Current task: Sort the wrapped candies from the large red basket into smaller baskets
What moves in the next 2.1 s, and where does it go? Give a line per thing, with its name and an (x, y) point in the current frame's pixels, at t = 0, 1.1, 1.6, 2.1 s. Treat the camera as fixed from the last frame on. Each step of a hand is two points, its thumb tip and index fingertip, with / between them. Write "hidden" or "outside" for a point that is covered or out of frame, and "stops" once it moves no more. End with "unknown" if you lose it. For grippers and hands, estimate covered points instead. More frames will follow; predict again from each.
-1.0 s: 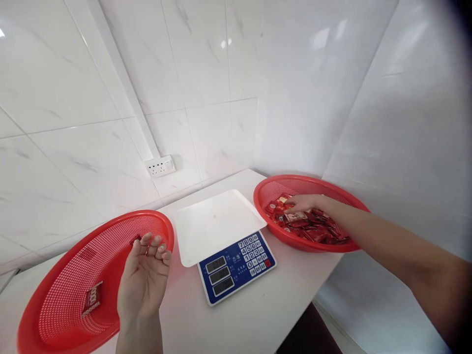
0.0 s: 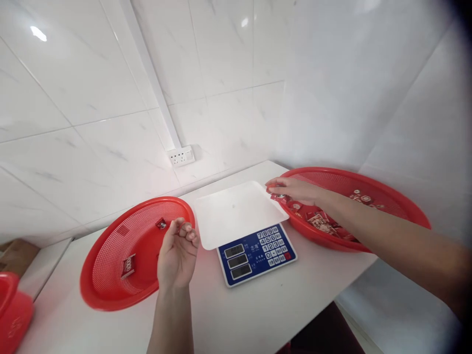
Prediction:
small orange wrapped candy: (274, 193) (211, 214) stops
dark red wrapped candy: (279, 197) (234, 222) stops
right hand: (267, 190)/(265, 188) (336, 234)/(313, 218) unknown

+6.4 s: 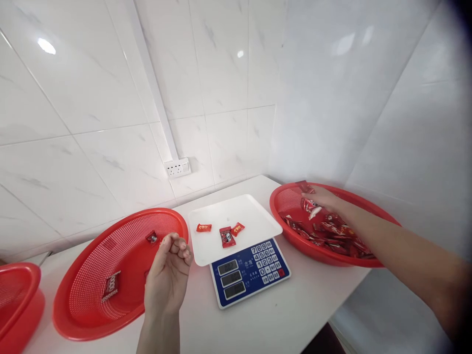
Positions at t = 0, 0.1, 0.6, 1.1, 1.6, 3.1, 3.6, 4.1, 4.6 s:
handful of red candy packets: (310, 202) (309, 199) (307, 200) (249, 210) (251, 218) (258, 320) (255, 244) (240, 232) (240, 232)
large dark red candy packet: hidden hidden hidden hidden (260, 201) (273, 320) (262, 268) (249, 197) (302, 233)
left hand: (172, 237)/(175, 237) (173, 237)/(176, 237) (173, 239)/(176, 239) (170, 239)/(175, 241) (206, 245)/(203, 232) (246, 314)/(244, 324) (244, 294)/(235, 291) (238, 295)/(229, 288) outside
right hand: (298, 189)/(301, 191) (300, 189)/(302, 191) (297, 189)/(300, 192) (246, 202)/(245, 199) (246, 211)/(244, 208) (255, 319)/(265, 337) (255, 245)/(256, 252) (246, 208)/(245, 207) (302, 248)/(306, 247)

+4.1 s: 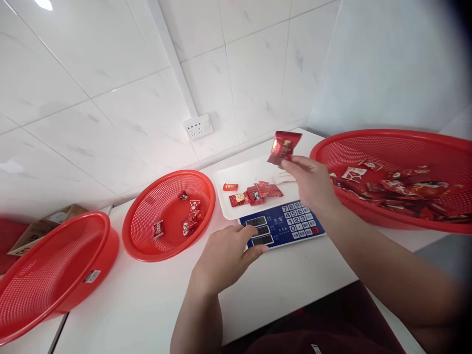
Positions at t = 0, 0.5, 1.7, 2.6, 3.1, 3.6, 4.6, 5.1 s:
small red mesh basket: (169, 214) (169, 214) (169, 214) (169, 214) (169, 214) (177, 206) hidden (73, 254)
small red mesh basket: (53, 275) (53, 275) (53, 275) (53, 275) (67, 303) (81, 332) (174, 245) (170, 213)
handful of red candy packets: (270, 190) (270, 190) (254, 189) (267, 189) stops
large dark red candy packet: (284, 148) (355, 188) hidden hidden hidden hidden hidden hidden
left hand: (268, 245)/(258, 239) outside outside (122, 218)/(111, 211) unknown
right hand: (280, 162)/(278, 161) (351, 205)/(357, 205) (232, 201)/(228, 184) (298, 263)/(320, 277) (292, 261)/(311, 273) (294, 259)/(307, 272) (292, 259)/(302, 271) (292, 259)/(302, 271)

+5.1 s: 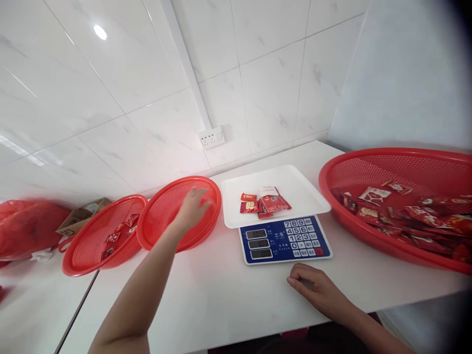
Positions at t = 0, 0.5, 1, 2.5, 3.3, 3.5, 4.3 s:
small red mesh basket: (178, 214) (169, 221) stops
small orange wrapped candy: hidden hidden hidden (264, 214) (264, 202) (264, 201) (256, 200)
left hand: (206, 202)/(206, 191) (256, 216)/(254, 207) (208, 206)/(211, 201) (172, 216)/(175, 209) (177, 219)/(180, 213) (183, 217)/(187, 211) (239, 227)/(243, 217)
right hand: (287, 275)/(297, 290) (287, 264)/(294, 275) (276, 208)/(267, 199) (247, 203)/(247, 197) (263, 204)/(251, 195) (268, 200)/(260, 201) (259, 203)/(256, 201)

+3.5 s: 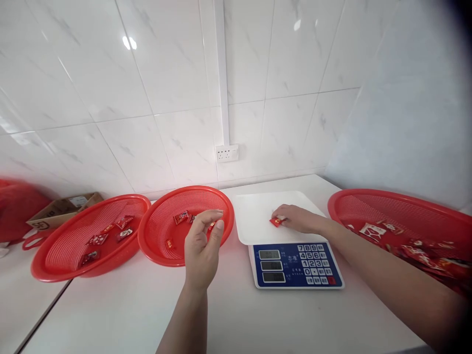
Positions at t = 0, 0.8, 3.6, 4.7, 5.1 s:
handful of red wrapped candies: hidden hidden (359, 232) (291, 206) (290, 196)
left hand: (220, 221)/(222, 215) (263, 242)/(266, 232) (229, 241)/(228, 225) (238, 241)/(236, 221) (238, 241)/(236, 221)
right hand: (282, 220)/(273, 220) (274, 222)/(270, 220) (358, 241)/(350, 234) (285, 197)/(286, 196) (284, 192)/(284, 190)

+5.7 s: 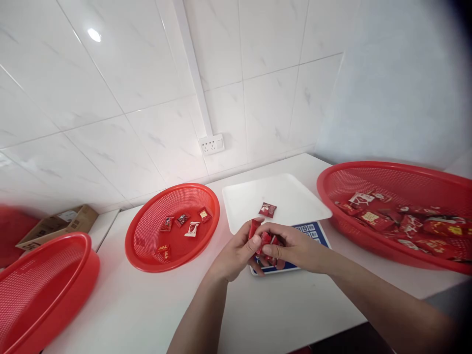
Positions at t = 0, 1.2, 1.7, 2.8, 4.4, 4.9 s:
handful of red wrapped candies: (264, 244) (303, 202) (274, 199) (273, 210) stops
red and white candy packet: (255, 233) (207, 216) (208, 217) (247, 237) (265, 224) (265, 224)
left hand: (263, 235)/(266, 220) (215, 212)/(212, 202) (216, 214)/(211, 203) (246, 242)/(249, 235) (200, 225)/(196, 216) (205, 229)/(204, 222)
right hand: (259, 246)/(255, 244) (299, 194)/(300, 192) (267, 186)/(269, 183) (284, 222)/(276, 215) (358, 215)/(359, 223) unknown

